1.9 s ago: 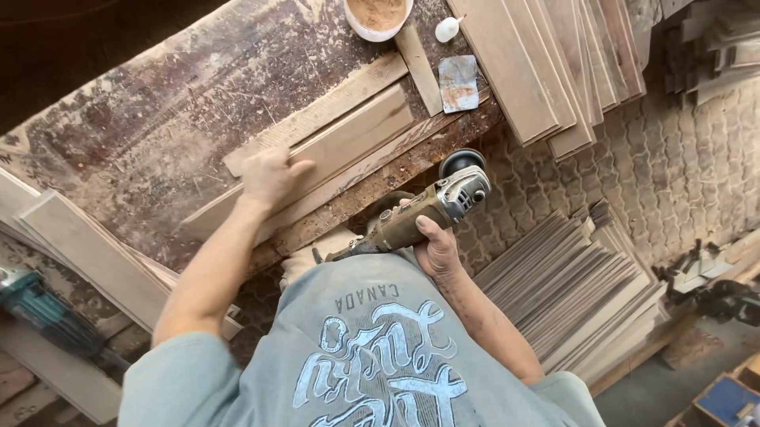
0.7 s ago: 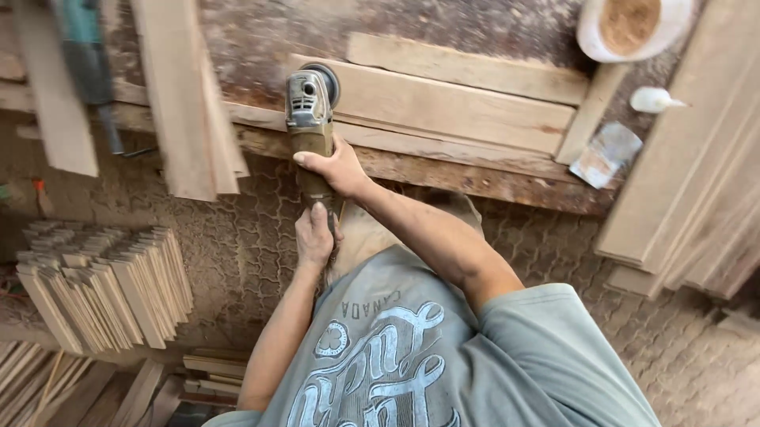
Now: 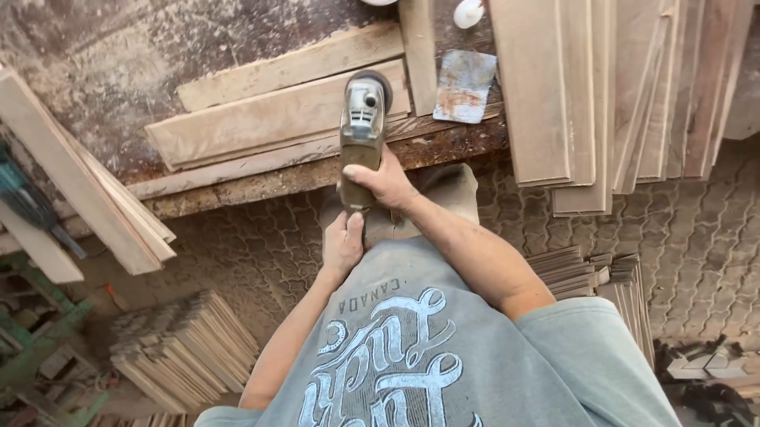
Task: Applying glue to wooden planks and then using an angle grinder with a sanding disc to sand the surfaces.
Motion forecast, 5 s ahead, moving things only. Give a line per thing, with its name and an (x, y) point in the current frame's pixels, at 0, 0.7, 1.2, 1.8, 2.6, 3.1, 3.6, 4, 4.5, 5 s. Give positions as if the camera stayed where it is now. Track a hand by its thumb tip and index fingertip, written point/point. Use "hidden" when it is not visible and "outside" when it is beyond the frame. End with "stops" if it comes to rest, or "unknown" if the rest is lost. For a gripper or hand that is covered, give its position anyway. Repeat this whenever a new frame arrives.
angle grinder with sanding disc: (362, 142) (221, 187) (264, 166) (233, 177) (394, 120) (242, 167) (269, 166) (429, 139) (225, 202) (270, 185)
left hand: (359, 212)/(363, 218) (256, 243)/(285, 257) (294, 233)/(310, 248) (274, 236)/(288, 251) (384, 191)/(380, 202) (278, 229)/(295, 245) (295, 233)/(306, 253) (406, 206)/(399, 213) (263, 259)/(282, 271) (294, 251)/(308, 272)
right hand: (341, 173)/(352, 148) (215, 217)/(220, 199) (245, 204)/(251, 189) (212, 215)/(213, 199) (375, 139)/(381, 120) (226, 202)/(227, 183) (248, 206)/(264, 186) (419, 156)/(420, 139) (209, 242)/(215, 217) (257, 223)/(265, 199)

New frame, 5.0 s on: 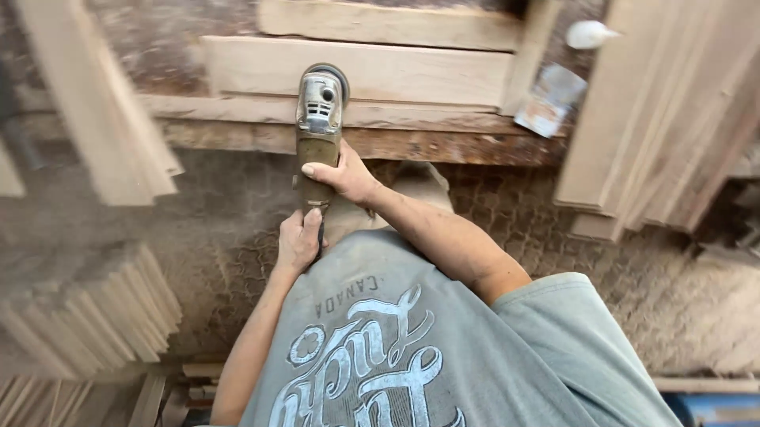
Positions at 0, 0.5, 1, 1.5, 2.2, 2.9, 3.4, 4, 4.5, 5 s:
angle grinder with sanding disc: (319, 135) (445, 144) (221, 145) (347, 127) (716, 235) (556, 144) (593, 149) outside (646, 199) outside
light wooden plank: (359, 71) (359, 71) (359, 71) (359, 71) outside outside (267, 45) outside stops
left hand: (321, 210)/(321, 235) (411, 201)/(392, 204) (274, 212)/(280, 227) (342, 195)/(335, 207) outside outside (155, 104)/(146, 100) (297, 69)/(285, 31) (584, 177)/(569, 161) (702, 100)/(670, 73)
right hand: (301, 171)/(312, 148) (425, 157)/(428, 138) (235, 178)/(240, 159) (330, 157)/(334, 137) (655, 209)/(658, 171) (551, 136)/(556, 94) (543, 136)/(545, 112) (580, 191)/(627, 170) (520, 198)/(550, 179) (702, 171)/(722, 141)

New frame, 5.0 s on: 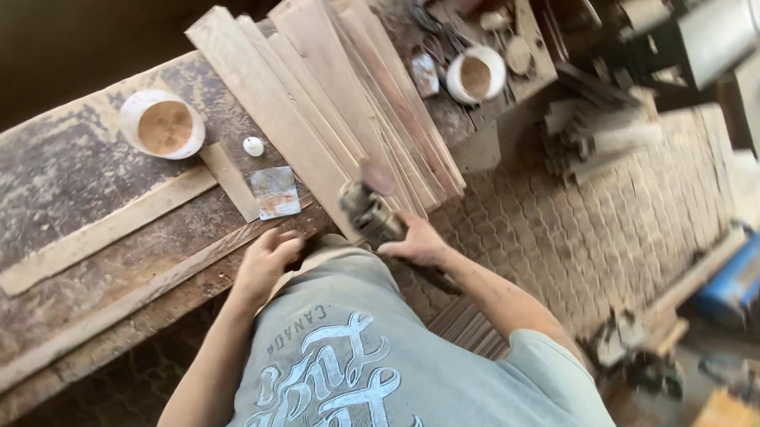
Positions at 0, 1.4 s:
angle grinder with sanding disc: (386, 228) (323, 115)
left hand: (300, 242)/(289, 231) outside

